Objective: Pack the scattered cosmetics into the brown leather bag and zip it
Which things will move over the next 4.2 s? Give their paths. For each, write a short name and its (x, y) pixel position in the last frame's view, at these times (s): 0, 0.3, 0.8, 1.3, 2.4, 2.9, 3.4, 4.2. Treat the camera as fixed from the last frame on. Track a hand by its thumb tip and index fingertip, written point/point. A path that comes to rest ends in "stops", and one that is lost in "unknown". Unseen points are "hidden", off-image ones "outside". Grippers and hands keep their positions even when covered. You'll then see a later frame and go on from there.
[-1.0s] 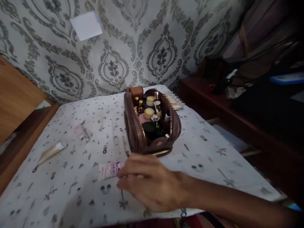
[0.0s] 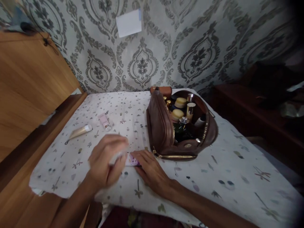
pale pink tube with silver cap: (105, 122) (104, 120) (118, 120) (118, 120) (129, 118) (137, 131) (174, 124) (179, 118)
right hand: (136, 166)/(128, 156) (137, 165)/(128, 155) (137, 163)/(135, 155) (139, 163)/(135, 157) (148, 167)/(141, 162) (180, 151)/(151, 164) (209, 130)/(205, 158) (177, 118)/(178, 113)

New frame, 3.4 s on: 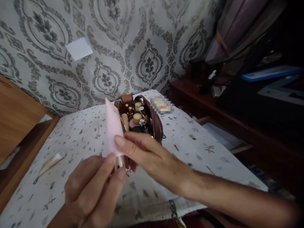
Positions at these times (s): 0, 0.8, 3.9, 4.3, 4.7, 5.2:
pale pink tube with silver cap: (114, 133) (131, 123) (128, 125) (130, 122) stops
left hand: (117, 170)/(117, 176) (122, 139)/(117, 121) (119, 140)/(119, 128) (108, 142)/(112, 138) (97, 145)/(101, 145) (57, 157)/(61, 149)
right hand: (109, 138)/(121, 160) (126, 125)/(127, 119) (129, 119)/(126, 123) (125, 145)/(121, 148) (120, 179)/(113, 167) (113, 174)/(107, 168)

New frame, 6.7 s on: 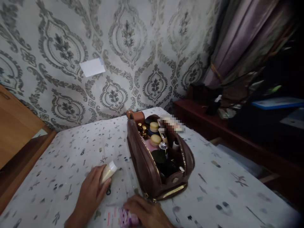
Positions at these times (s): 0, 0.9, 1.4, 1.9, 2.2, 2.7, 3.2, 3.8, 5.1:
cream tube with white cap: (107, 174) (110, 195) (129, 208) (197, 200) hidden (182, 133) (158, 124) (153, 123) hidden
left hand: (108, 177)/(108, 167) (104, 196)/(109, 176) (115, 219)/(118, 186) (149, 186)/(142, 155) (158, 149)/(156, 134) (152, 114)/(146, 114) (151, 124)/(146, 119) (146, 124)/(143, 118) (136, 143)/(131, 132)
right hand: outside/(122, 208) (129, 226)/(121, 215) (148, 220)/outside (205, 198)/(195, 211) (222, 168)/(204, 171) (195, 146)/(188, 135) (204, 142)/(199, 137) (150, 125)/(149, 121) (146, 135)/(145, 136)

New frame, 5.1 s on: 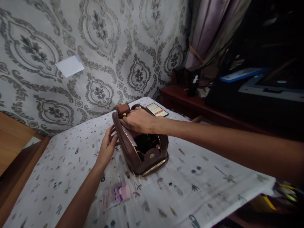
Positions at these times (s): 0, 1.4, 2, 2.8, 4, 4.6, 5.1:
pink and purple printed tube: (116, 196) (115, 198) (128, 178) (132, 126) (136, 132) stops
left hand: (118, 132)/(115, 124) (115, 204)/(117, 200) (129, 173)/(127, 152) (116, 126)/(113, 119) unknown
right hand: (127, 124)/(128, 125) outside (146, 218)/(132, 186) (143, 134)/(147, 141) (150, 105)/(144, 111) (143, 108)/(137, 114) (124, 101)/(126, 101)

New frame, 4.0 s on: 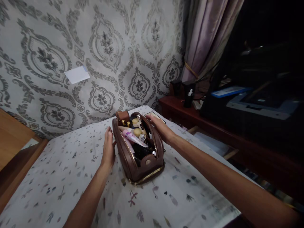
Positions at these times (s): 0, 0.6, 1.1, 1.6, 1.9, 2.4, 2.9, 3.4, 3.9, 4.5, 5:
right hand: (148, 114)/(143, 119) (142, 117)/(136, 121) (125, 109)/(126, 109) (126, 105)/(128, 102) (125, 100)/(126, 101) (126, 111)/(126, 111) (136, 128)/(129, 122) (144, 124)/(132, 120) (145, 125)/(137, 121) (157, 139)/(146, 127) (156, 144)/(147, 130)

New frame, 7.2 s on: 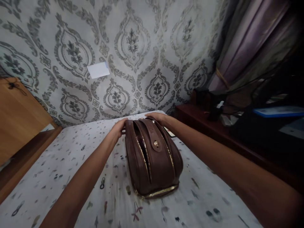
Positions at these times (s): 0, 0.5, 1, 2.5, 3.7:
right hand: (145, 116)/(145, 121) (139, 117)/(143, 118) (140, 116)/(143, 118) (151, 116)/(149, 118) (151, 118)/(146, 113)

